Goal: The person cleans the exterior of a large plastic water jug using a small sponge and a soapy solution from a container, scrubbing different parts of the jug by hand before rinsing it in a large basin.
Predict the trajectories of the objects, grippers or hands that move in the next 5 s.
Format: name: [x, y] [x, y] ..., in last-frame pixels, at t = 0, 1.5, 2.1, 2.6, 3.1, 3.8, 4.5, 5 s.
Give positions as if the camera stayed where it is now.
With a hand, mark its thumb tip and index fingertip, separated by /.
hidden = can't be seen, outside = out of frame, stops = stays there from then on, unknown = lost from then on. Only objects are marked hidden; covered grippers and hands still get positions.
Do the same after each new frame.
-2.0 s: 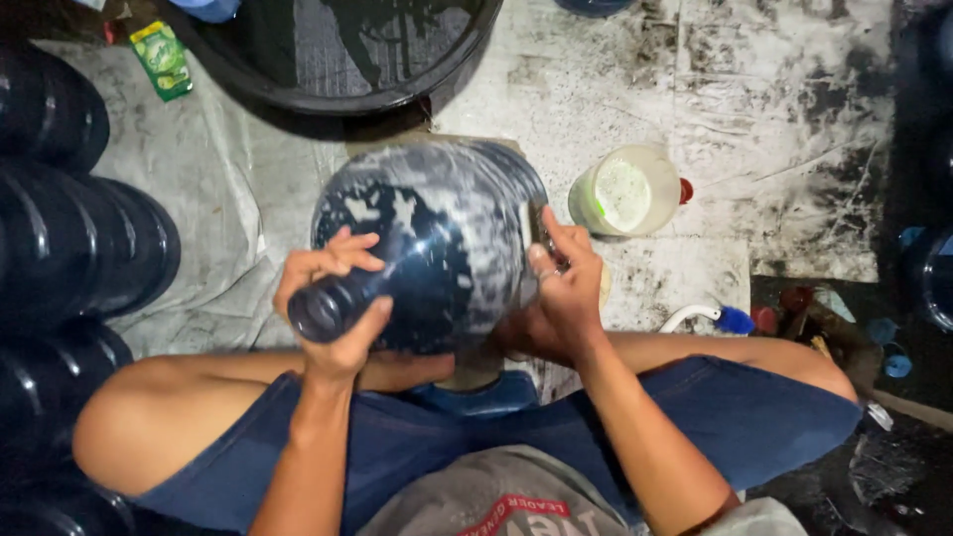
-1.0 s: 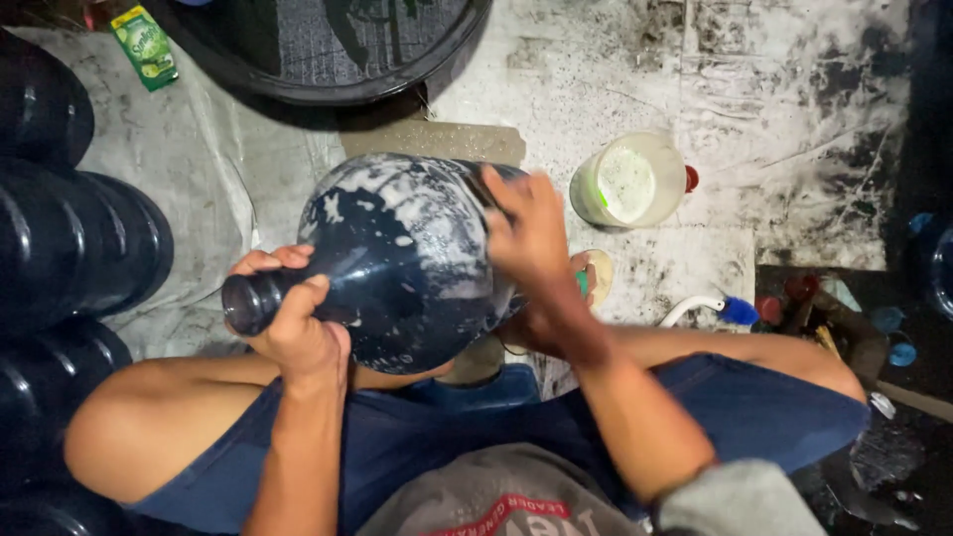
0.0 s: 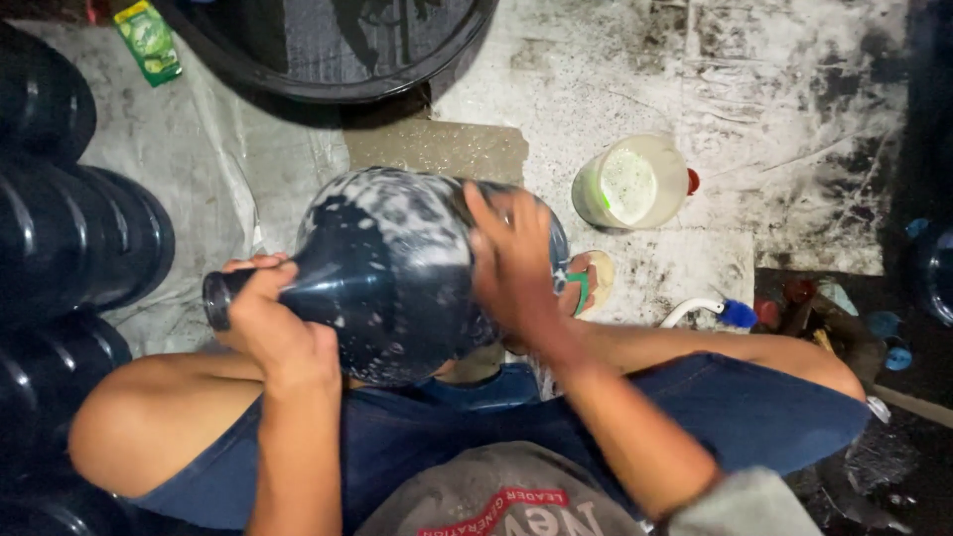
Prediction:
large blue plastic water jug: [408, 274] [418, 281] [409, 286] [421, 277] [427, 264] [437, 252] [422, 262] [415, 268]
small dark scrubbing sponge: [474, 211] [506, 225] [480, 217] [439, 168] [622, 203] [639, 160] [474, 187] [484, 203]
left hand: [294, 269]/[265, 272] [312, 313]/[267, 291] [304, 323]/[256, 299] [327, 291]/[276, 270] [356, 264]/[310, 257] [353, 233]/[311, 224] [356, 229]/[321, 223] [355, 232]/[322, 221]
right hand: [478, 241]/[468, 194] [514, 249]/[520, 210] [489, 250]/[480, 210] [450, 178]/[430, 164] [622, 239]/[613, 191] [633, 178]/[624, 152] [508, 216]/[464, 191] [521, 247]/[485, 215]

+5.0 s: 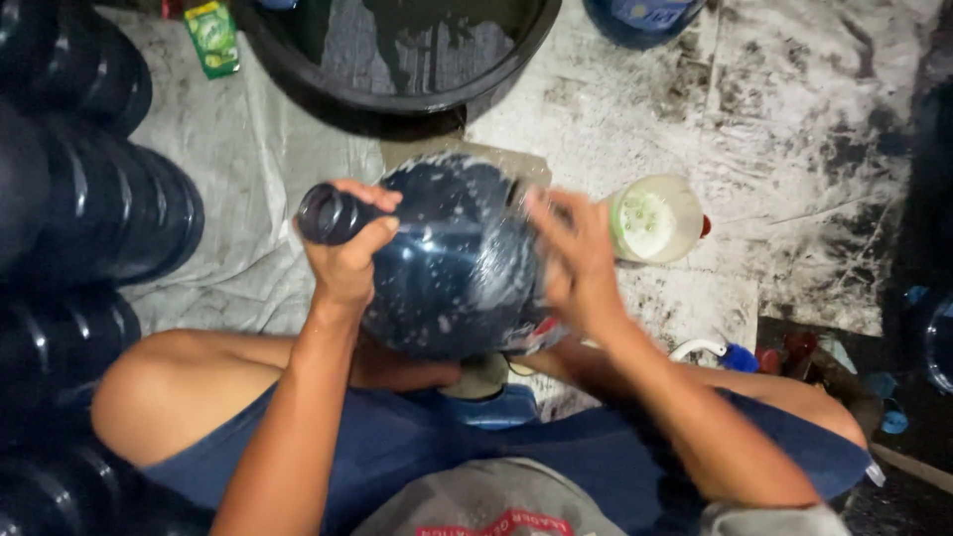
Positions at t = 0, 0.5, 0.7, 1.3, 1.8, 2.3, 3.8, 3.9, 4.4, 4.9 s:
large blue plastic water jug: [454, 255] [459, 242] [453, 238] [469, 256] [473, 248] [421, 238] [401, 248] [404, 257] [405, 262] [419, 250]
small dark scrubbing sponge: [527, 201] [465, 295] [568, 243] [643, 209] [681, 184] [502, 279] [489, 281] [485, 312] [514, 246] [472, 327]
left hand: [403, 212]/[374, 198] [404, 203]/[376, 192] [376, 199]/[350, 189] [369, 225]/[332, 205] [361, 233]/[330, 183] [300, 168]/[267, 165] [295, 186]/[272, 167] [295, 193]/[273, 171] [295, 205]/[273, 176] [301, 191]/[274, 170]
right hand: [555, 248]/[529, 212] [500, 303]/[469, 282] [585, 259]/[587, 234] [644, 224]/[645, 213] [676, 197]/[686, 174] [536, 284]/[508, 256] [517, 304]/[483, 277] [522, 322]/[481, 300] [527, 281]/[495, 256] [490, 357]/[465, 324]

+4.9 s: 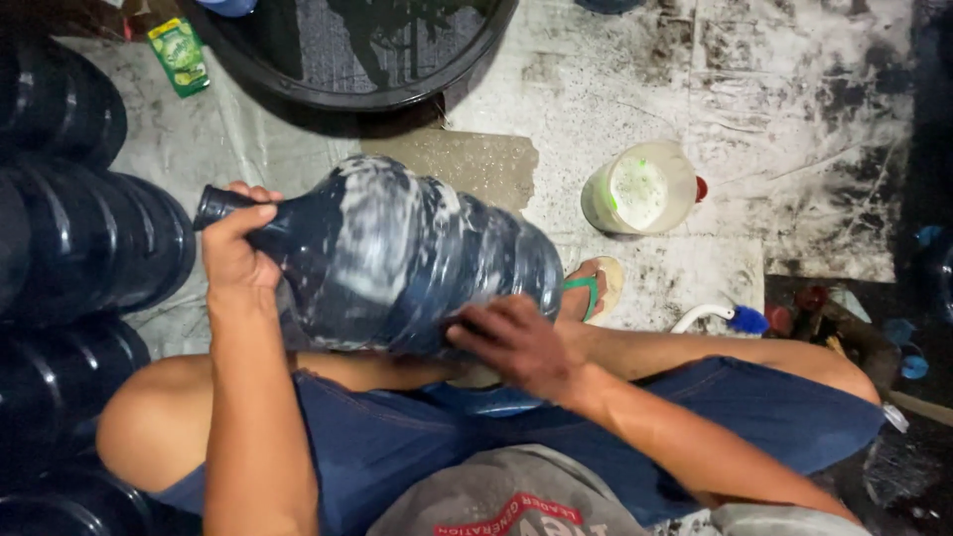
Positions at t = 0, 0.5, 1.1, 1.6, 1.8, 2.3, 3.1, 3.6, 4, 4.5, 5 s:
large blue plastic water jug: [402, 255] [392, 236] [390, 261] [397, 257] [391, 255] [400, 261] [392, 257] [392, 263] [403, 260] [394, 258] [384, 252]
small dark scrubbing sponge: [460, 328] [486, 253] [484, 255] [483, 304] [487, 228] [484, 208] [489, 211] [489, 226] [499, 226] [506, 231] [463, 284]
left hand: [275, 211]/[245, 194] [263, 215]/[233, 187] [281, 184]/[245, 173] [289, 182]/[252, 171] [289, 180]/[255, 170] [289, 183]/[253, 170] [292, 179]/[255, 170] [294, 178]/[258, 169] [303, 212]/[270, 168] [289, 182]/[252, 166] [259, 195]/[231, 202]
right hand: [481, 355]/[452, 325] [489, 276]/[470, 257] [503, 283]/[471, 260] [501, 321]/[470, 290] [512, 265]/[476, 241] [495, 224]/[477, 196] [499, 244]/[479, 209] [501, 257]/[481, 221] [512, 251]/[498, 210] [506, 263]/[498, 223] [472, 316]/[447, 276]

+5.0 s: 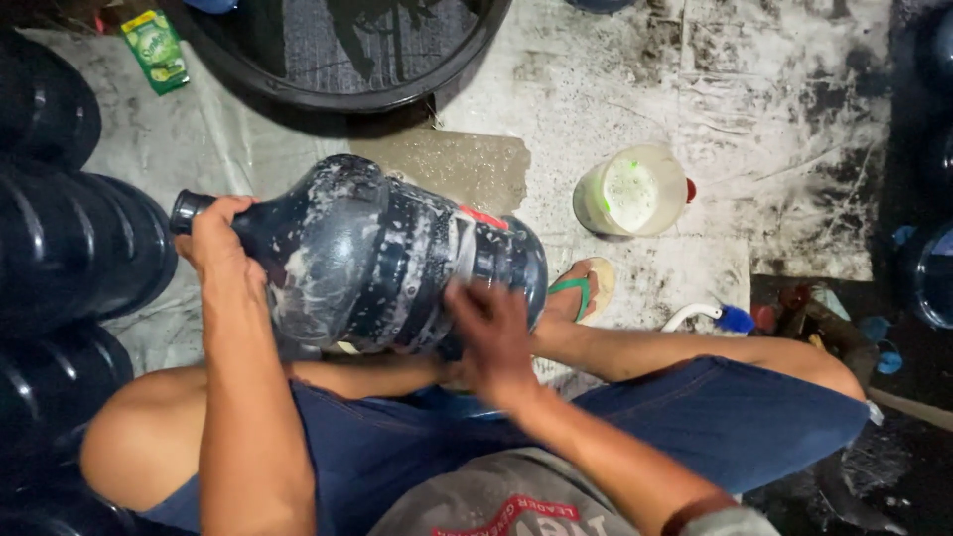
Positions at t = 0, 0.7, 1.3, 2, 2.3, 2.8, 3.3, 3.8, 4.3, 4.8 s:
large blue plastic water jug: [381, 261] [384, 253] [390, 258] [405, 254] [398, 260] [401, 258] [417, 218] [401, 238] [403, 221] [410, 238]
small dark scrubbing sponge: [465, 295] [479, 324] [637, 203] [485, 178] [491, 223] [474, 172] [541, 201] [512, 264] [520, 257] [522, 270]
left hand: [252, 204]/[224, 212] [227, 238]/[224, 254] [223, 253]/[224, 298] [241, 236]/[238, 261] [247, 240]/[235, 265] [259, 233]/[240, 254] [286, 233]/[257, 222] [243, 239]/[230, 260] [257, 226]/[242, 232] [249, 228]/[238, 233]
right hand: [474, 327]/[449, 287] [499, 362]/[478, 308] [636, 197]/[652, 193] [478, 198]/[483, 175] [484, 246]/[492, 212] [472, 183]/[486, 188] [534, 232]/[542, 194] [506, 284]/[517, 246] [516, 277]/[529, 240] [514, 284]/[532, 244]

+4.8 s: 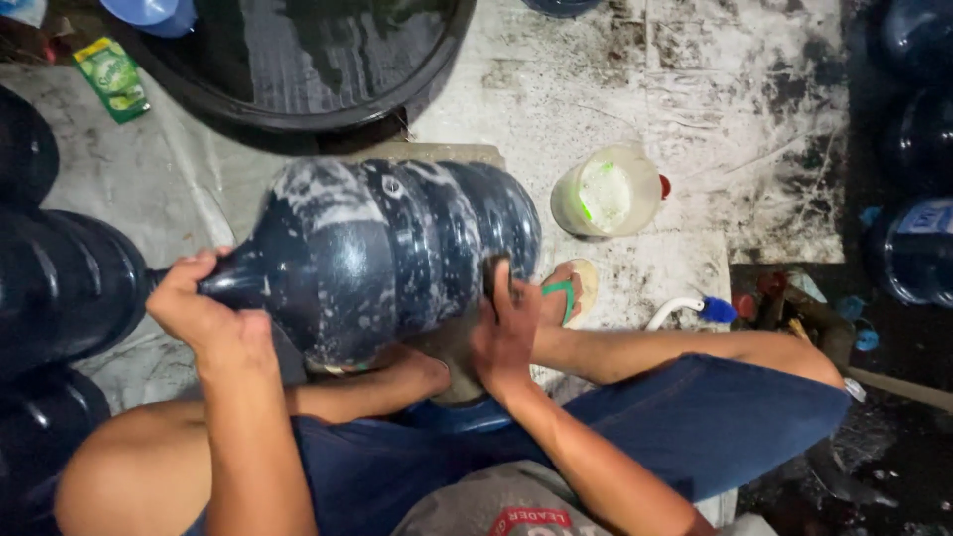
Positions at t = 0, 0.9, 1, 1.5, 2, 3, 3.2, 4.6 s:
large blue plastic water jug: [378, 256] [352, 238] [354, 241] [350, 245] [341, 243] [335, 259] [345, 268] [354, 287]
small dark scrubbing sponge: [496, 278] [472, 209] [476, 207] [471, 243] [452, 256] [463, 271] [461, 256] [481, 292]
left hand: [206, 260]/[194, 266] [192, 274]/[187, 277] [195, 274]/[197, 274] [193, 239]/[166, 291] [180, 237]/[174, 247] [188, 226]/[159, 230] [196, 233]/[163, 230] [217, 226]/[167, 237]
right hand: [489, 293]/[504, 251] [470, 237]/[472, 194] [472, 229]/[479, 191] [489, 275]/[467, 240] [466, 302]/[424, 293] [486, 281]/[449, 249] [484, 285]/[449, 259] [487, 310]/[481, 276]

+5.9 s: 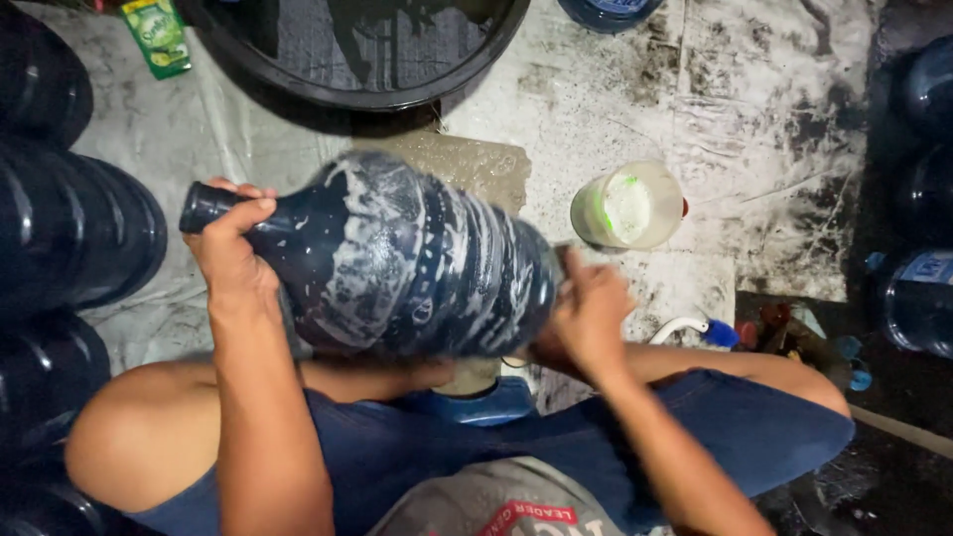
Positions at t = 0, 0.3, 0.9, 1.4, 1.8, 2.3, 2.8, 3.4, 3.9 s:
large blue plastic water jug: [395, 258] [388, 222] [375, 253] [391, 254] [418, 268] [478, 208] [496, 223] [451, 230] [466, 243]
small dark scrubbing sponge: [564, 266] [549, 203] [488, 228] [506, 206] [522, 214] [579, 192] [584, 191] [541, 209] [536, 246]
left hand: [279, 206]/[236, 194] [284, 195]/[230, 171] [281, 187]/[229, 189] [318, 198]/[287, 195] [358, 209]/[320, 199] [449, 198]/[413, 161] [476, 197]/[447, 164] [385, 161]/[347, 153] [391, 185]/[353, 180]
right hand: [569, 303]/[564, 255] [550, 229]/[553, 184] [483, 253]/[483, 207] [505, 237]/[507, 195] [522, 238]/[525, 199] [574, 221]/[588, 184] [580, 207]/[586, 172] [540, 232]/[545, 196] [535, 265]/[555, 219]

